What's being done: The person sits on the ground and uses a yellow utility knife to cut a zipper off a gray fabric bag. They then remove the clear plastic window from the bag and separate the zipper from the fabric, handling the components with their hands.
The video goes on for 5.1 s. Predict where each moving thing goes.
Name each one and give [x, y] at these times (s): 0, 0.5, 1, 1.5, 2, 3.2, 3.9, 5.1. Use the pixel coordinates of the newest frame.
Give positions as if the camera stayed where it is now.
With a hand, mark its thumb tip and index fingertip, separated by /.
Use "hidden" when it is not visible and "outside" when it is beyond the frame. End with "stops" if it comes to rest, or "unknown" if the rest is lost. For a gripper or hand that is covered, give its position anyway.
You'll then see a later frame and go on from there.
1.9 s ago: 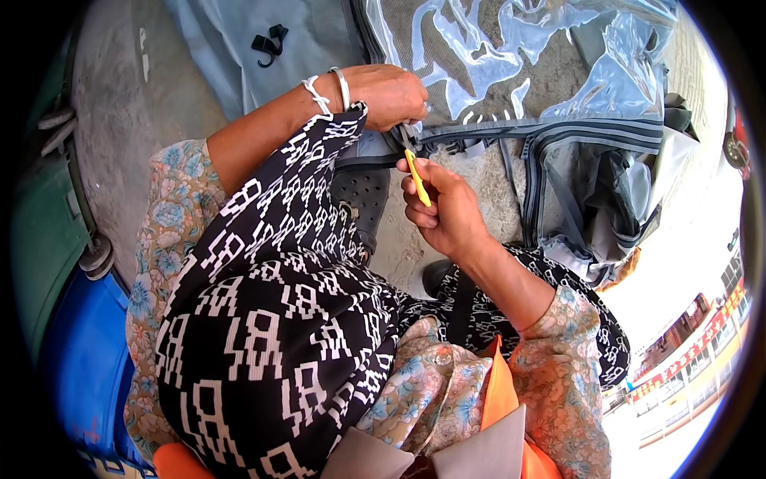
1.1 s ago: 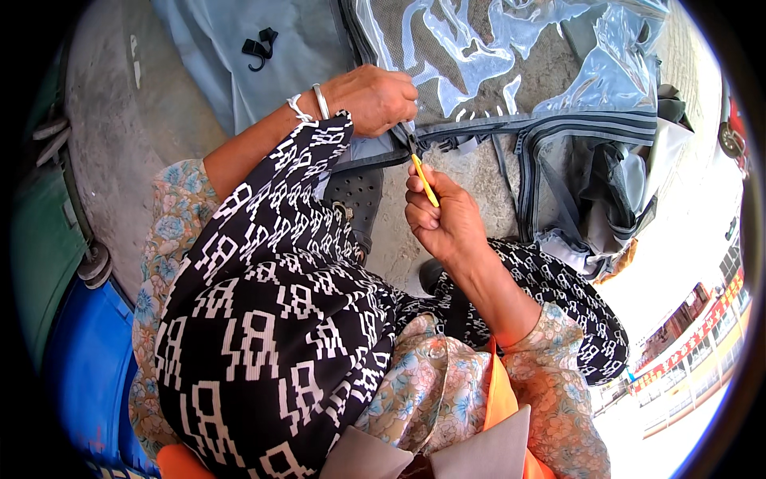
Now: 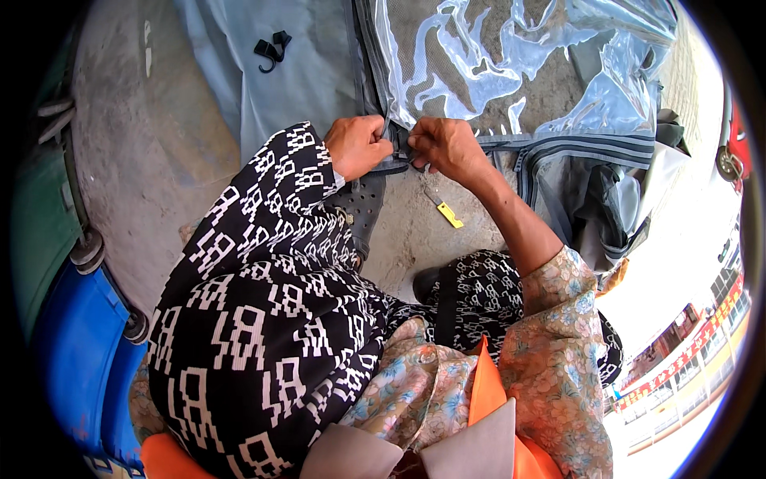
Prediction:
gray fabric bag with mesh and zippers: [527, 150] [528, 151] [546, 156] [549, 143] [539, 160] [557, 147] [540, 122] [590, 148]
clear plastic window sheet: [503, 66] [503, 65] [507, 65] [509, 56] [516, 69] [527, 38] [529, 29] [577, 14]
left hand: [385, 141]/[370, 141] [406, 147]/[376, 142] [354, 153]/[338, 146] [409, 116]/[411, 105] [448, 121]/[445, 117] [536, 73]/[484, 59] [514, 20]/[480, 3] [529, 37]/[569, 27]
right hand: [410, 138]/[414, 141] [408, 130]/[420, 132] [442, 132]/[456, 126] [459, 106]/[472, 133] [431, 134]/[421, 139] [469, 104]/[446, 138] [493, 104]/[470, 116] [513, 61]/[541, 80]

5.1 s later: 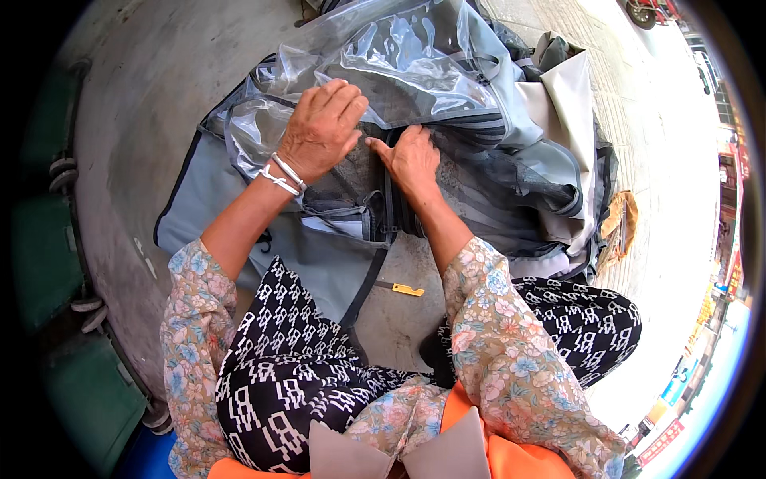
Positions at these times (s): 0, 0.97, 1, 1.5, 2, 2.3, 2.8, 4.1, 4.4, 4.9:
gray fabric bag with mesh and zippers: [473, 156] [435, 137] [435, 139] [426, 142] [454, 166] [450, 165] [422, 179] [374, 188] [388, 183] [375, 189]
clear plastic window sheet: [365, 78] [306, 116] [309, 115] [295, 122] [312, 120] [345, 117] [303, 147] [273, 162] [281, 152] [272, 160]
thin gray trim strip: hidden hidden hidden hidden hidden hidden [250, 219] [255, 250] [258, 232] [252, 237]
left hand: [354, 128]/[365, 97] [264, 119]/[259, 92] [268, 121]/[266, 90] [371, 103]/[374, 99] [410, 157]/[385, 155] [334, 158]/[329, 144] [254, 130]/[254, 142] [242, 207]/[252, 215] [273, 232]/[260, 231] [262, 240]/[253, 238]
right hand: [375, 143]/[409, 135] [431, 191]/[455, 166] [423, 189]/[447, 161] [438, 132]/[444, 134] [449, 101]/[458, 120] [473, 112]/[480, 124] [379, 112]/[380, 102] [260, 257]/[247, 250] [255, 225]/[257, 224] [261, 242]/[255, 232]

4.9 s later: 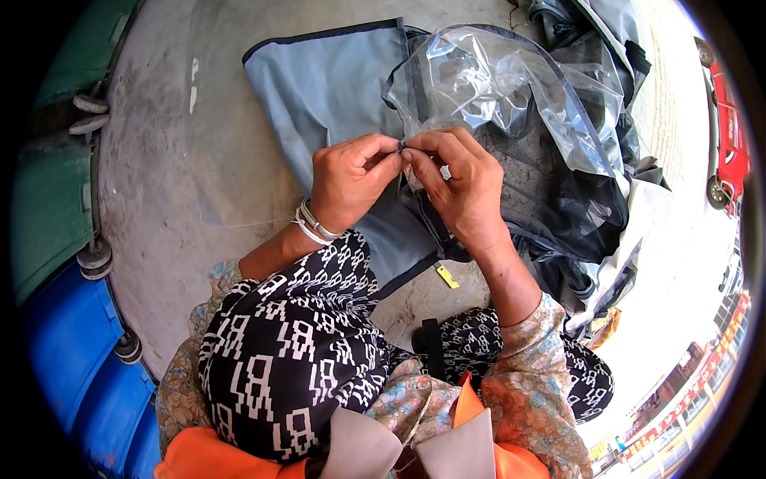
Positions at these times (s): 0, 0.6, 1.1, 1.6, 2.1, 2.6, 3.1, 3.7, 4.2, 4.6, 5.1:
gray fabric bag with mesh and zippers: [563, 204] [567, 204] [570, 203] [556, 207] [612, 209] [579, 235] [603, 251] [615, 248] [591, 235] [603, 248] [619, 215]
clear plastic window sheet: [488, 102] [483, 102] [491, 82] [462, 108] [462, 127] [472, 109] [538, 115] [560, 100] [556, 124] [558, 117] [481, 82]
thin gray trim strip: [402, 145] [414, 160] [432, 129] [498, 75] [469, 85] [593, 222] [637, 226] [647, 178] [628, 218] hidden hidden
left hand: [400, 154]/[393, 146] [398, 176]/[385, 176] [413, 166]/[382, 175] [371, 187]/[337, 195] [447, 114]/[432, 102] [259, 117]/[255, 111] [470, 129]/[502, 82] [586, 184]/[575, 168] [516, 136]/[506, 125] [583, 179]/[619, 162] [538, 139]/[540, 132]
right hand: [415, 158]/[419, 145] [428, 157]/[447, 157] [445, 100]/[454, 122] [558, 33]/[555, 61] [519, 1]/[502, 25] [694, 293]/[694, 291] [664, 202]/[666, 196] [678, 146]/[667, 152] [676, 237]/[673, 242] [651, 180]/[641, 186] [553, 182]/[562, 173]

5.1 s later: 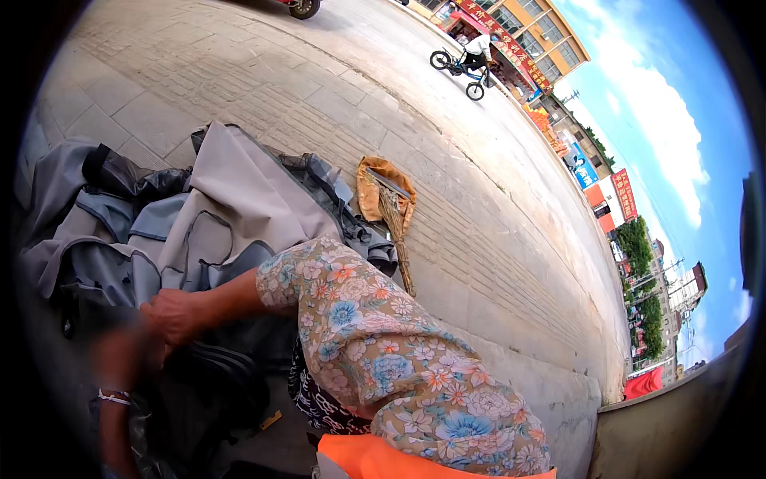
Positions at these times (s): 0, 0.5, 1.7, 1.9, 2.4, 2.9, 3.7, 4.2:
gray fabric bag with mesh and zippers: [186, 257] [180, 291] [145, 318] [151, 316] [147, 317] [156, 313] [184, 262] [137, 289]
clear plastic window sheet: [109, 403] [113, 413] [119, 453] [128, 458] [100, 430] [94, 437] [137, 440] [139, 459]
left hand: [140, 342]/[135, 339] [65, 391]/[68, 407] [102, 374]/[94, 389] [108, 391]/[101, 405] [111, 348]/[99, 349] [127, 351]/[117, 366] unknown
right hand: [161, 348]/[158, 328] [226, 223]/[228, 213] [151, 252]/[142, 244] [153, 255]/[144, 249] [141, 275]/[124, 260] [126, 293]/[116, 285] [193, 177]/[195, 157] [120, 360]/[112, 342]

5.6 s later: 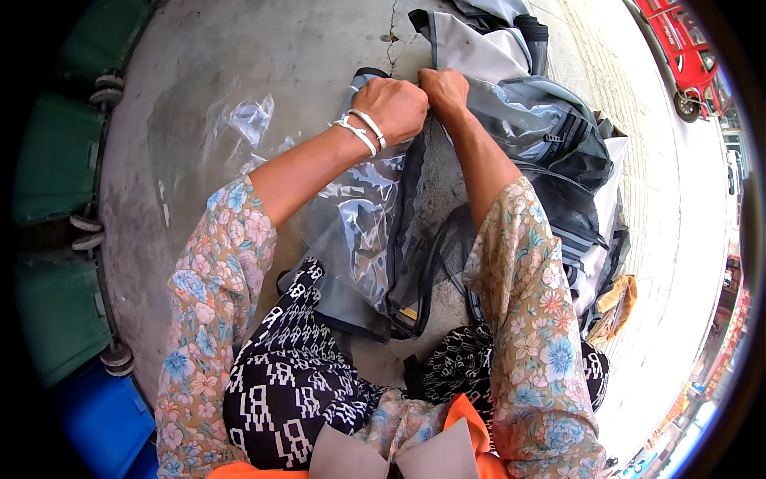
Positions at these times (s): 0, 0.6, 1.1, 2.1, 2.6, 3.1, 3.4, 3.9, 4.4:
gray fabric bag with mesh and zippers: [539, 168] [494, 155] [460, 139] [418, 119] stops
clear plastic window sheet: [311, 192] [191, 207] [162, 201] [118, 182] [132, 231] [95, 169] [195, 235] [201, 189] [223, 190]
left hand: [420, 104]/[404, 107] [93, 246]/[98, 246] [90, 144]/[87, 164] unknown
right hand: [425, 77]/[429, 82] [582, 86]/[586, 97] [524, 64]/[528, 50] [202, 159]/[237, 120] [217, 195]/[232, 181] [156, 11]/[154, 14] [300, 250]/[289, 247] [299, 217]/[295, 214] [297, 227]/[290, 217]

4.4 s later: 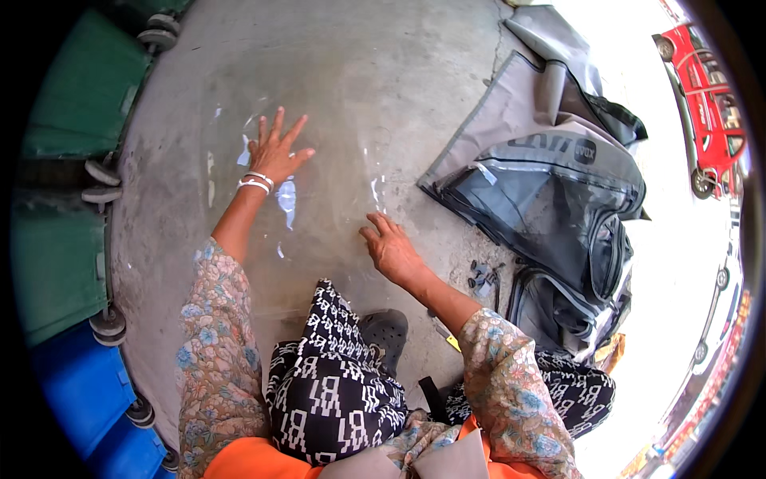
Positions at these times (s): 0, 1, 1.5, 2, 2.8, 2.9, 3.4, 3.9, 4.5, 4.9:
gray fabric bag with mesh and zippers: [557, 198] [608, 292] [623, 310] [590, 281] [625, 318] [630, 318] [607, 284] [587, 262] [585, 265] [589, 268]
left hand: [307, 154]/[302, 118] [504, 225]/[525, 195] [565, 291]/[556, 261] [567, 103]/[547, 98] [568, 299]/[564, 292] [581, 293]/[577, 287] [524, 241]/[542, 219] [514, 232]/[518, 221] [514, 220]/[516, 208] [486, 218]/[488, 208]
right hand: [371, 243]/[365, 231] [557, 336]/[561, 332] [590, 310]/[577, 307] [542, 320]/[547, 319] [566, 319]/[570, 313] [576, 316]/[578, 312] [628, 282]/[625, 281] [601, 309]/[601, 302] [542, 266]/[535, 259] [556, 267]/[552, 260]

